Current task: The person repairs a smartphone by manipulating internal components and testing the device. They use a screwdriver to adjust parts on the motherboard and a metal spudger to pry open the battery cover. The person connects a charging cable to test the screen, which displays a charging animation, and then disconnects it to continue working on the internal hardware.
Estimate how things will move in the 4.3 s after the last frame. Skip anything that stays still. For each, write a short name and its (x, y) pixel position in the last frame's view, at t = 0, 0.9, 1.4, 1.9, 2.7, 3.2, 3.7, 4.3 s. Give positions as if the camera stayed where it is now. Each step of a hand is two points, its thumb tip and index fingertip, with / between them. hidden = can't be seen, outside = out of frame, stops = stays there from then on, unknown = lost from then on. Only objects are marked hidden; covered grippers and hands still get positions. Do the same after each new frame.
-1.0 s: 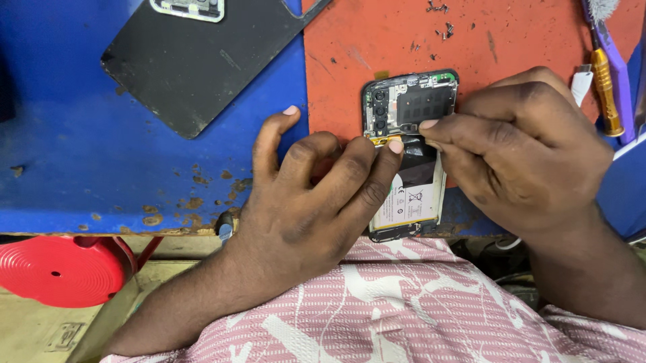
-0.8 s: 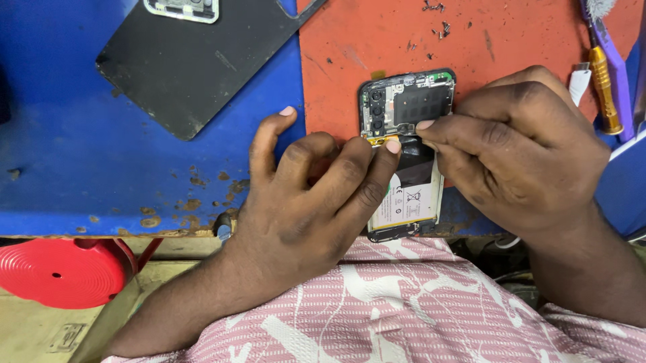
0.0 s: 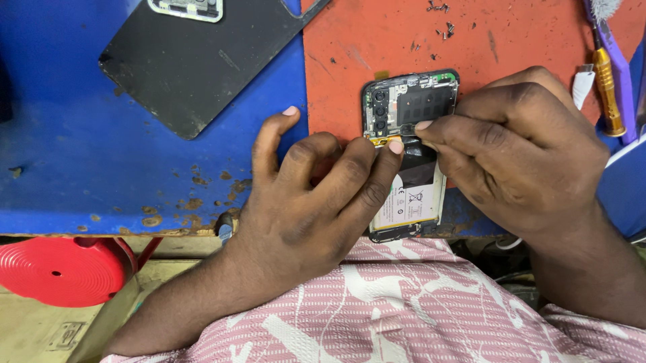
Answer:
opened smartphone: (408, 156) (406, 155) (407, 154) (406, 149) (400, 152) (402, 153) (399, 163) (390, 164)
small metal blade: hidden hidden hidden (591, 64) (501, 118) (497, 121) hidden hidden
left hand: (367, 186)/(390, 150) (366, 183)/(388, 147) (369, 184)/(390, 147) (358, 183)/(392, 141) (351, 171)/(381, 123) (351, 167)/(384, 123) (350, 173)/(364, 127) (346, 176)/(360, 132)
right hand: (422, 138)/(428, 125) (427, 134)/(426, 123) (420, 136)/(422, 123) (537, 103)/(548, 95) (536, 129)/(537, 132) (515, 125)/(522, 126) (424, 155)/(404, 136) (413, 146)/(388, 123)

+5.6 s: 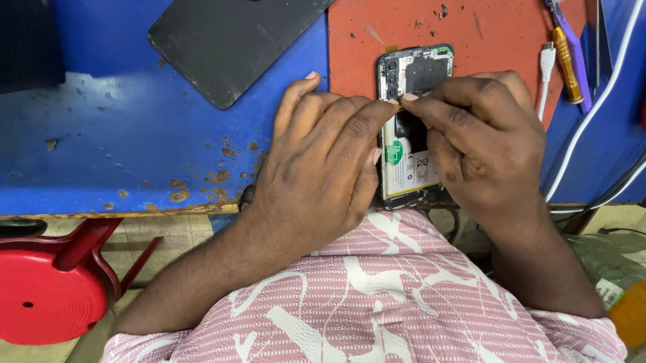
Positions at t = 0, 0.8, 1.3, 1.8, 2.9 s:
opened smartphone: (411, 129) (415, 129) (417, 130) (414, 134) (460, 86)
left hand: (370, 152)/(389, 104) (369, 150)/(387, 102) (373, 149)/(396, 98) (360, 148)/(376, 101) (432, 150)/(433, 82)
right hand: (431, 115)/(410, 96) (432, 113)/(415, 98) (430, 119)/(408, 99) (445, 135)/(455, 110) (488, 140)/(555, 56)

